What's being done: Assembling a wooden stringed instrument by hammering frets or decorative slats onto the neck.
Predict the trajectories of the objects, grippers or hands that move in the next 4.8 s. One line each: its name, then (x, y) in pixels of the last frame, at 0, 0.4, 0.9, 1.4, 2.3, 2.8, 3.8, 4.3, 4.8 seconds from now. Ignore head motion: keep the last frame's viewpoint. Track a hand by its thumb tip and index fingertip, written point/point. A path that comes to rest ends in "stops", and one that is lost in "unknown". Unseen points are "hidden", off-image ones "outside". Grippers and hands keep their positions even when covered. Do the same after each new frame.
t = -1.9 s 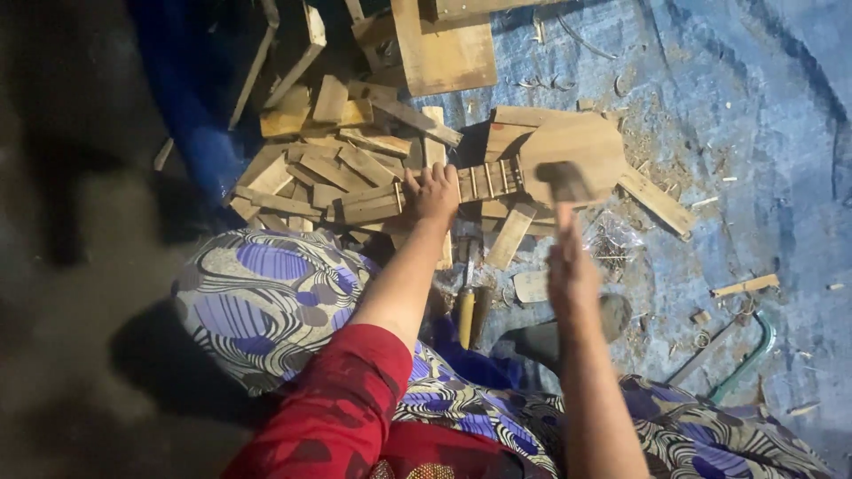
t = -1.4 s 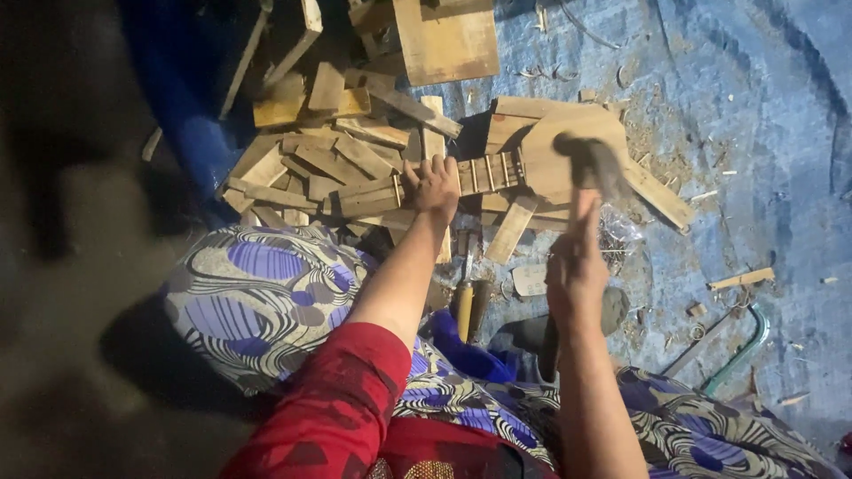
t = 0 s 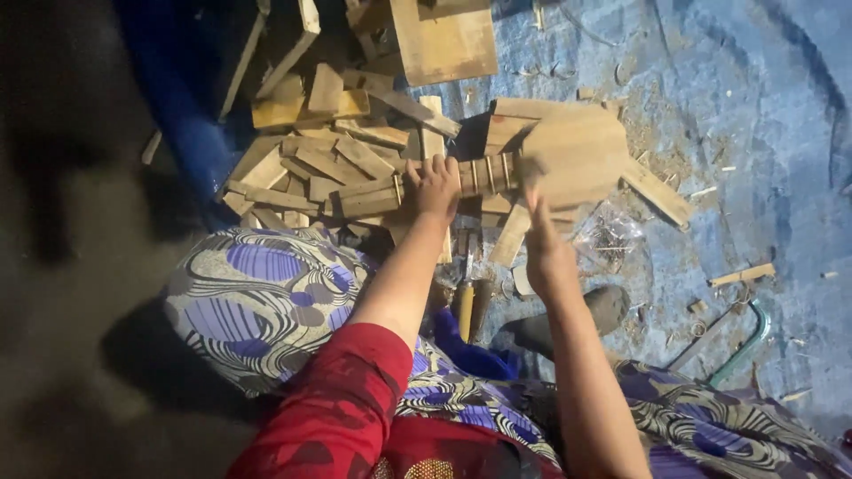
claw hammer with black grip: (546, 246) (596, 269) (622, 309) (585, 300) (655, 291) (580, 129) (515, 172) (503, 216) (493, 233)
left hand: (446, 176)/(449, 166) (459, 205)/(452, 163) (514, 199)/(521, 184) (509, 193)/(516, 188) (485, 203)/(468, 156) (470, 178)/(469, 169) (469, 173)/(470, 171) (478, 174)/(468, 168) (465, 174)/(465, 169)
right hand: (533, 235)/(547, 190) (590, 253)/(625, 214) (617, 303)/(649, 266) (578, 290)/(602, 257) (605, 262)/(605, 251) (548, 141)/(558, 156) (503, 187)/(506, 170) (497, 219)/(498, 203) (480, 214)/(490, 217)

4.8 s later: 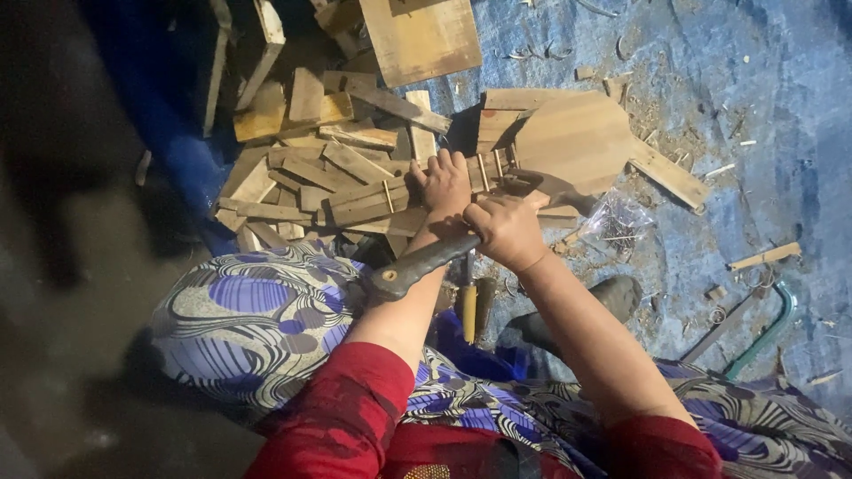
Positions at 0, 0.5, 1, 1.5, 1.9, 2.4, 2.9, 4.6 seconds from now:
wooden stringed instrument: (493, 166) (491, 165) (494, 168) (494, 172) (479, 175) (486, 178) (485, 183) (490, 176)
claw hammer with black grip: (479, 236) (478, 240) (509, 131) (677, 292) (623, 282) (659, 289) (756, 310) (460, 247)
right hand: (464, 216)/(475, 219) (459, 218)/(472, 223) (500, 156)/(513, 148) (661, 262)/(658, 262) (616, 272)/(617, 267) (658, 256)/(654, 268) (766, 305)/(797, 298) (447, 242)/(449, 231)

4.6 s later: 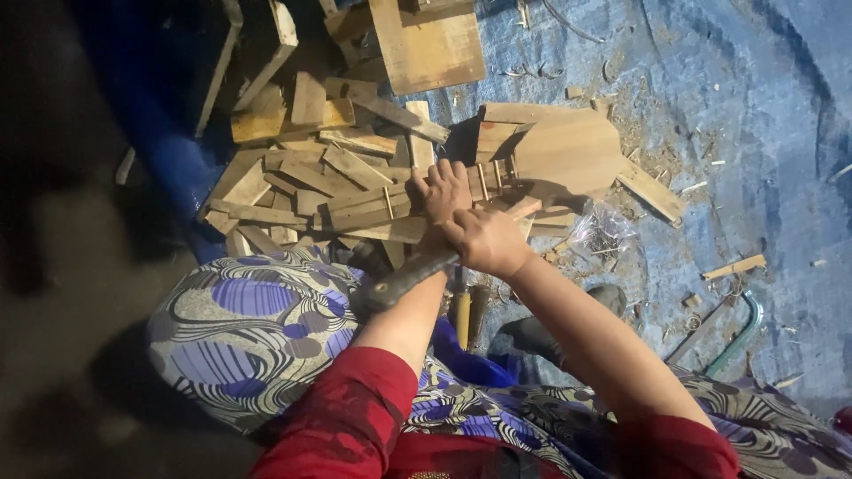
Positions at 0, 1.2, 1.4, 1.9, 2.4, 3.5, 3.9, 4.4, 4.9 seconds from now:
claw hammer with black grip: (466, 243) (620, 279) (547, 261) (547, 262) (552, 265) (536, 267) (545, 260) (614, 310) (713, 367)
left hand: (453, 171)/(453, 173) (455, 174)/(455, 170) (455, 175)/(454, 171) (456, 178)/(451, 176) (452, 173)/(450, 171) (451, 176)/(449, 175) (452, 172)/(451, 171) (455, 177)/(453, 171) (449, 201)/(450, 174)
right hand: (453, 238)/(455, 228) (612, 279)/(616, 274) (617, 274)/(605, 271) (552, 244)/(555, 244) (538, 269)/(568, 234) (526, 272)/(536, 236) (535, 271)/(546, 227) (603, 315)/(638, 277) (670, 359)/(673, 356)

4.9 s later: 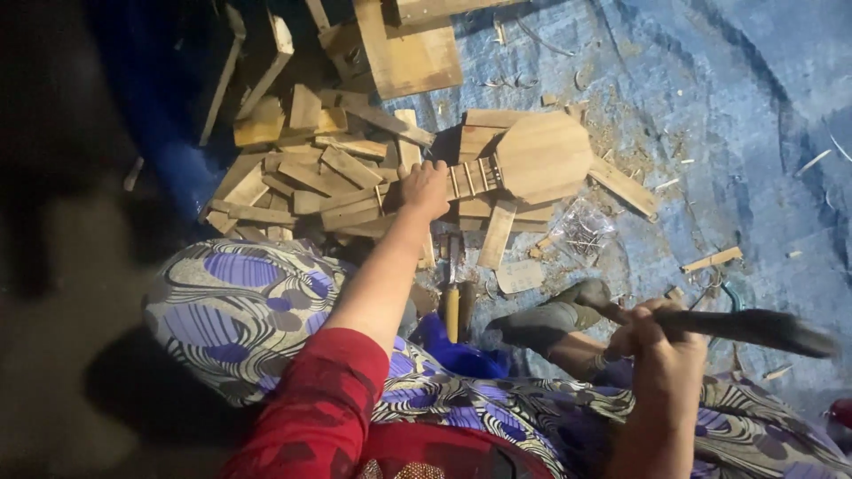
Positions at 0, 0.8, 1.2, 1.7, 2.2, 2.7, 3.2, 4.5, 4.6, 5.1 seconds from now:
wooden stringed instrument: (474, 177) (483, 177) (493, 174) (503, 189) (501, 195) (493, 194) (492, 194) (478, 198) stops
claw hammer with black grip: (679, 321) (652, 330) (645, 327) (632, 324) (625, 322) (620, 323) (616, 325) (523, 337) (519, 339) (514, 330)
left hand: (437, 199)/(437, 174) (453, 198)/(448, 173) (484, 209)/(460, 181) (501, 235)/(480, 216) (511, 237)/(471, 206) (495, 217)/(468, 205) (495, 222)/(467, 222) (412, 167)/(414, 145) (395, 206)/(403, 178) (351, 282)/(354, 245)
right hand: (641, 319)/(643, 315) (604, 302)/(614, 301) (599, 298)/(606, 298) (589, 300)/(598, 300) (585, 301)/(595, 300) (578, 302)/(588, 300) (574, 304)/(584, 300) (526, 332)/(508, 312) (526, 337)/(505, 318) (540, 230)/(538, 221)

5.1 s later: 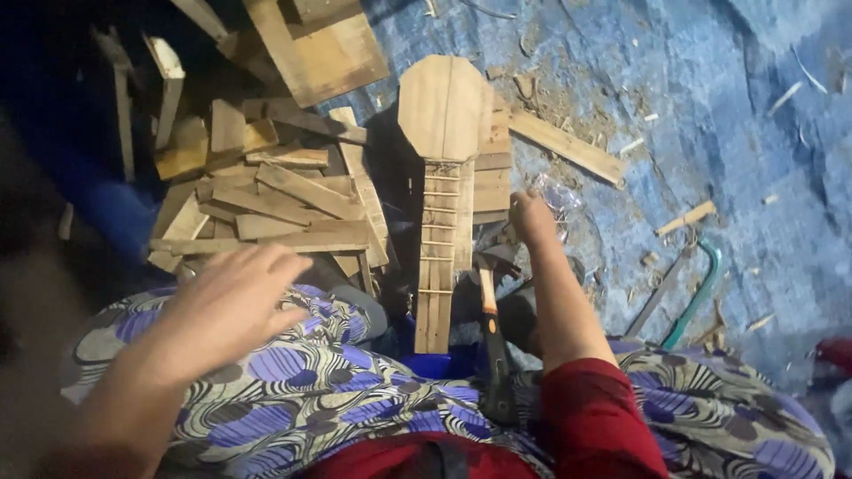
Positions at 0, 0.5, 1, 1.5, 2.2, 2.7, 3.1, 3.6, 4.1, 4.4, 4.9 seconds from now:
small metal nail: hidden hidden hidden hidden hidden hidden hidden (446, 173) (448, 159) stops
left hand: (300, 317)/(301, 274) (296, 300)/(291, 261) (299, 300)/(294, 264) (301, 293)/(296, 257) (299, 293)/(293, 257) (306, 291)/(300, 255) (317, 295)/(316, 261) (401, 183)/(404, 164) (435, 173)/(438, 161) (443, 171)/(437, 162) (443, 166)/(438, 159)
right hand: (514, 212)/(511, 203) (518, 208)/(519, 203) (523, 205)/(526, 201) (519, 197)/(522, 203) (518, 200)/(520, 206) (531, 202)/(535, 202) (551, 196)/(551, 189) (464, 165)/(466, 158) (464, 165)/(457, 155) (477, 158)/(474, 145) (483, 179)/(481, 171)

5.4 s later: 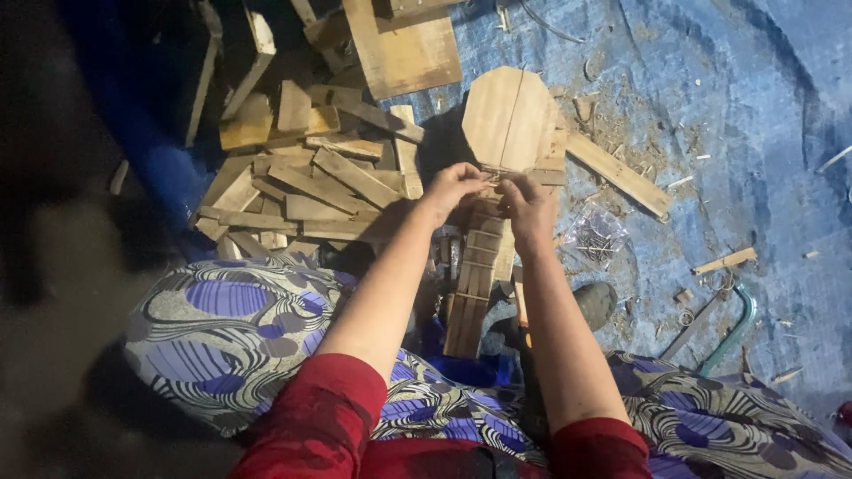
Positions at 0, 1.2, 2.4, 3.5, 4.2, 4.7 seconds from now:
claw hammer with black grip: (524, 339) (524, 339) (524, 339) (559, 272) (535, 261) (526, 247)
small metal nail: (494, 181) (480, 166) (485, 172) hidden hidden hidden
left hand: (487, 184)/(481, 179) (466, 180)/(470, 170) (476, 175)/(474, 174) (478, 180)/(473, 182) (477, 182)/(475, 183) (481, 176)/(479, 181)
right hand: (506, 182)/(506, 177) (490, 166)/(489, 169) (541, 215)/(542, 216) (548, 269)/(551, 247) (524, 240)/(534, 233) (518, 241)/(538, 207)

